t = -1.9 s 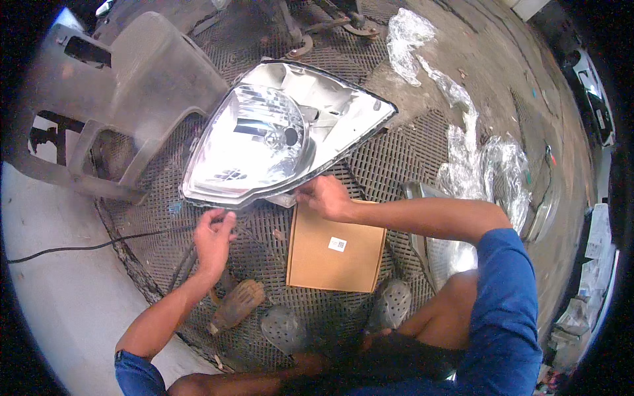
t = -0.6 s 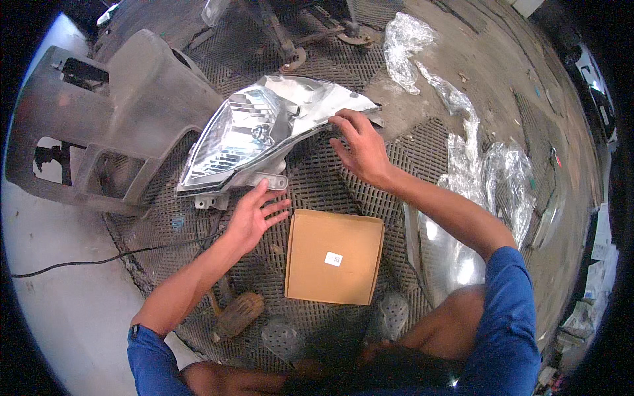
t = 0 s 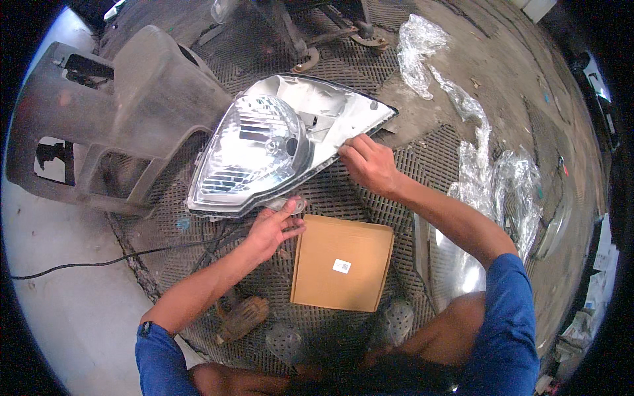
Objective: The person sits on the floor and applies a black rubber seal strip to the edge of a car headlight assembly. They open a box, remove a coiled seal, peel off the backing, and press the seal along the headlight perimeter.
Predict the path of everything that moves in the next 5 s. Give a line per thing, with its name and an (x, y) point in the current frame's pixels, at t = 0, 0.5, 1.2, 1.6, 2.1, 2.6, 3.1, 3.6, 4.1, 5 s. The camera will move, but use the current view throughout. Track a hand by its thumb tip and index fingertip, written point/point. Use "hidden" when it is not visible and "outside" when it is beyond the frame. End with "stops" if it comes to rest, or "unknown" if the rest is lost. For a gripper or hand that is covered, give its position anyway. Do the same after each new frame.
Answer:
chrome car headlight assembly: (278, 142) (288, 155) (286, 161) (289, 160) stops
left hand: (291, 202)/(298, 201) (300, 226)/(299, 227) (308, 230)/(308, 238) (300, 228)/(301, 234) (297, 225)/(294, 234) (295, 225)/(291, 233) (298, 225)/(295, 237) (301, 227)/(297, 235) (303, 226)/(306, 236) (315, 229)/(314, 238)
right hand: (348, 161)/(342, 151) (359, 198)/(356, 190) (364, 201)/(357, 192) (366, 203)/(354, 189) (360, 204)/(349, 189) (362, 209)/(352, 190) (375, 206)/(363, 185) (370, 205)/(354, 185) (373, 197)/(370, 177) (358, 227)/(340, 208)

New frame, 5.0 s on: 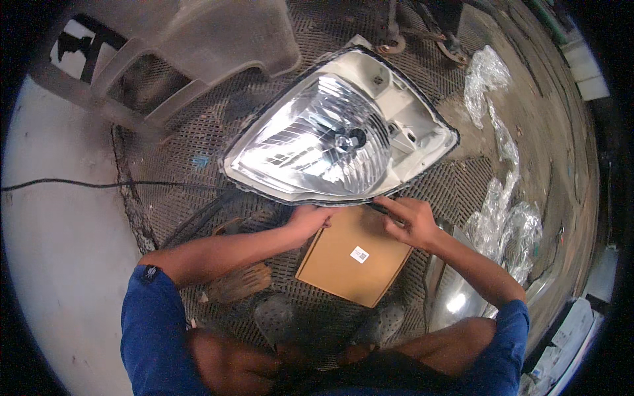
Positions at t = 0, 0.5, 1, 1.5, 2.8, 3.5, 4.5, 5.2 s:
chrome car headlight assembly: (342, 131) (348, 135) (352, 141) (348, 142) (356, 145) (349, 135) (350, 129) (350, 129)
flat brown cardboard box: (358, 255) (358, 255) (358, 255) (358, 255) (358, 255) (358, 255) (346, 261) (353, 283)
left hand: (339, 209)/(334, 217) (330, 219)/(327, 217) (247, 174)/(258, 175) (218, 137)/(248, 138) (214, 143)/(223, 146) (207, 135)/(219, 139) (306, 253)/(298, 228) (300, 333)/(320, 317)
right hand: (388, 222)/(378, 198) (398, 217)/(387, 197) (403, 215)/(395, 198) (397, 223)/(393, 207) (375, 239)/(371, 214) (372, 233)/(366, 209) (372, 254)/(369, 233) (379, 379)/(351, 373)

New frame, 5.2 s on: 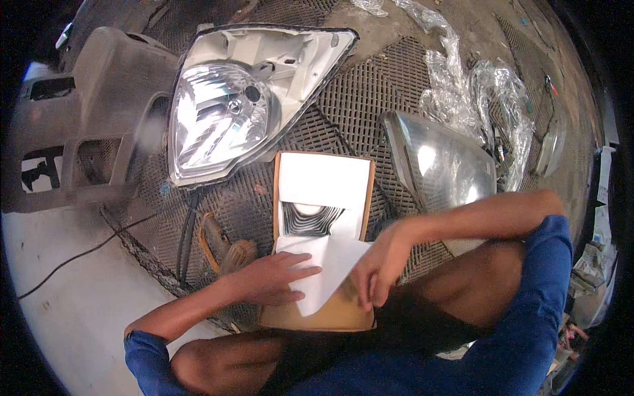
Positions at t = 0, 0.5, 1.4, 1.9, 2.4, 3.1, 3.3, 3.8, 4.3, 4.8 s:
flat brown cardboard box: (322, 223) (317, 234) (318, 234) (313, 232) (320, 232) (327, 223) (365, 205) (401, 188) (404, 191) (412, 191)
coiled black rubber seal: (309, 213) (309, 213) (309, 213) (306, 213) (318, 215) (331, 212) (389, 184) (445, 169) (450, 175) (460, 176)
white paper liner: (322, 233) (319, 240) (318, 237) (313, 239) (316, 240) (319, 234) (349, 218) (411, 190) (409, 196) (415, 193)
left hand: (300, 294)/(314, 271) (306, 306)/(309, 282) (272, 252)/(262, 242) (271, 227)/(267, 217) (283, 208)/(275, 205) (275, 171)/(276, 165) (344, 109)/(339, 123) (439, 118)/(420, 123) (440, 142)/(428, 126) (438, 142)/(436, 126)
right hand: (390, 314)/(366, 316) (351, 212)/(348, 190) (351, 144)/(361, 139) (336, 173)/(327, 157) (352, 186)/(341, 160) (399, 175)/(385, 146) (460, 163)/(456, 144) (513, 196)/(502, 194) (505, 206)/(510, 200) (507, 206)/(509, 197)

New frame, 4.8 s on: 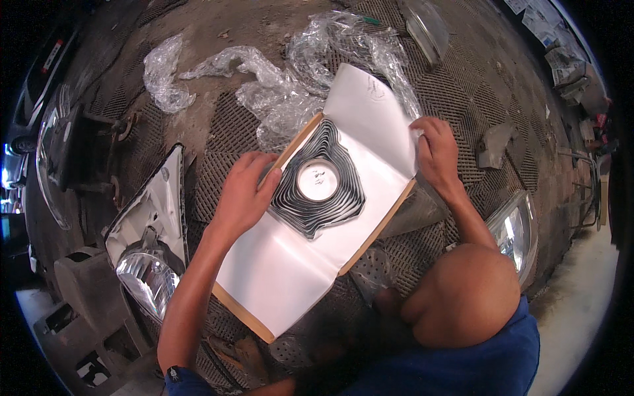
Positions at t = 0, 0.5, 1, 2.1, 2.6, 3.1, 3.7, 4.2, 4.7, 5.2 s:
flat brown cardboard box: (309, 220) (310, 220) (312, 213) (320, 206) (325, 211) stops
coiled black rubber seal: (318, 181) (318, 182) (319, 183) (332, 184) (331, 184) (332, 186) (330, 197) (335, 204) stops
white paper liner: (317, 216) (315, 222) (313, 223) (321, 218) (325, 221) stops
left hand: (278, 172)/(273, 155) (277, 175)/(275, 163) (249, 180)/(250, 190) (264, 176)/(261, 185) (267, 184)/(263, 181) (314, 152)/(310, 145) (330, 162)/(327, 151) (353, 152)/(347, 148) (355, 158)/(349, 155) (363, 152)/(363, 148)
right hand: (422, 134)/(417, 123) (404, 140)/(412, 128) (381, 163)/(383, 151) (388, 150)/(379, 144) (377, 152)/(382, 135) (364, 169)/(370, 157) (366, 167)/(371, 165) (378, 159)/(374, 147) (379, 163)/(373, 149) (381, 167)/(375, 150)

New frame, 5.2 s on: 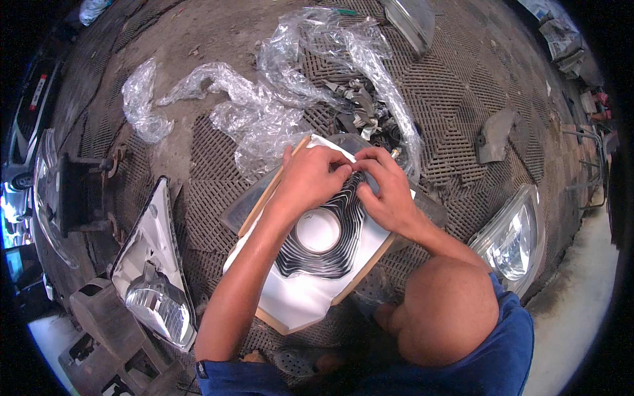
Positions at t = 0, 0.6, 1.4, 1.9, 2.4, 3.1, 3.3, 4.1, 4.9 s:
left hand: (344, 169)/(344, 163) (350, 188)/(352, 173) (349, 197)/(354, 179) (350, 196)/(357, 177) (346, 188)/(352, 182) (311, 177)/(316, 172) (307, 179)/(311, 172) (322, 213)/(313, 193) (309, 219)/(301, 200)
right hand: (364, 186)/(357, 166) (375, 198)/(362, 172) (373, 205)/(366, 181) (372, 205)/(364, 183) (370, 207)/(365, 187) (372, 204)/(367, 188) (370, 196)/(367, 178) (320, 159)/(330, 153) (322, 189)/(325, 173)

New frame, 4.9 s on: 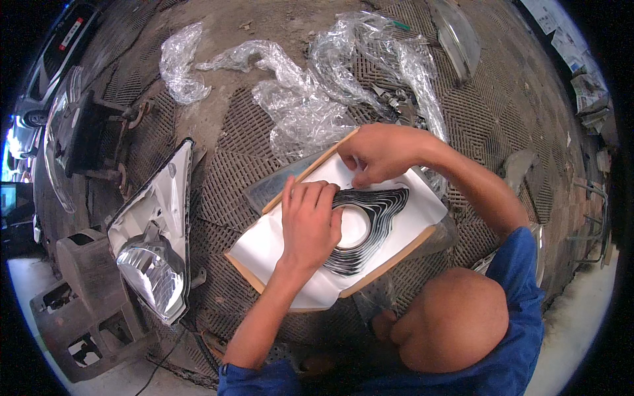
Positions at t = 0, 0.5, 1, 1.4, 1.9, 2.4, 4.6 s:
left hand: (337, 210)/(335, 189) (340, 212)/(344, 190) (341, 201)/(347, 182) (347, 202)/(348, 182) (345, 203)/(347, 184) (347, 201)/(349, 184) (363, 200)/(364, 168)
right hand: (358, 183)/(362, 169) (359, 184)/(369, 177) (356, 180)/(369, 170) (366, 182)/(370, 177) (363, 180)/(368, 179) (367, 181)/(373, 178) unknown

